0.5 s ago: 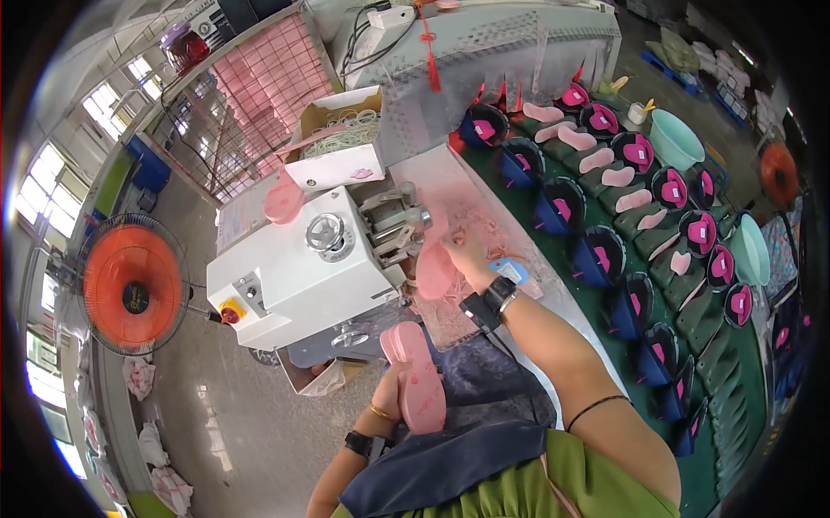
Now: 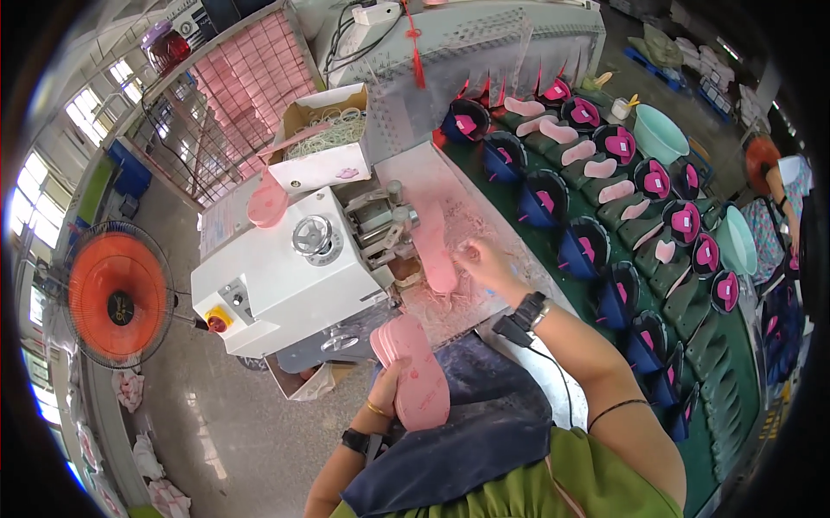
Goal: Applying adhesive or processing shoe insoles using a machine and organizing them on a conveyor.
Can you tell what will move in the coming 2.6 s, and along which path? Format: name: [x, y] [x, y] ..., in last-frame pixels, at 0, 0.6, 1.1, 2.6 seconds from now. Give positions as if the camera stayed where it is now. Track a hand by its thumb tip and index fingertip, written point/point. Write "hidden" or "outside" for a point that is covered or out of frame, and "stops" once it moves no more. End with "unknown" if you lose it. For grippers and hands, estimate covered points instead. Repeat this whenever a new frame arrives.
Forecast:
stack of pink insoles: [412, 372] [404, 370] [430, 358] [399, 373]
pink insole: [433, 246] [564, 195] [703, 321] [705, 321]
left hand: [405, 360]/[416, 357] [396, 371]/[404, 365] [425, 355]/[434, 344] [388, 359]/[407, 359]
right hand: [459, 250]/[466, 244] [559, 223]/[555, 227] [677, 304]/[683, 299] [449, 244]/[451, 248]

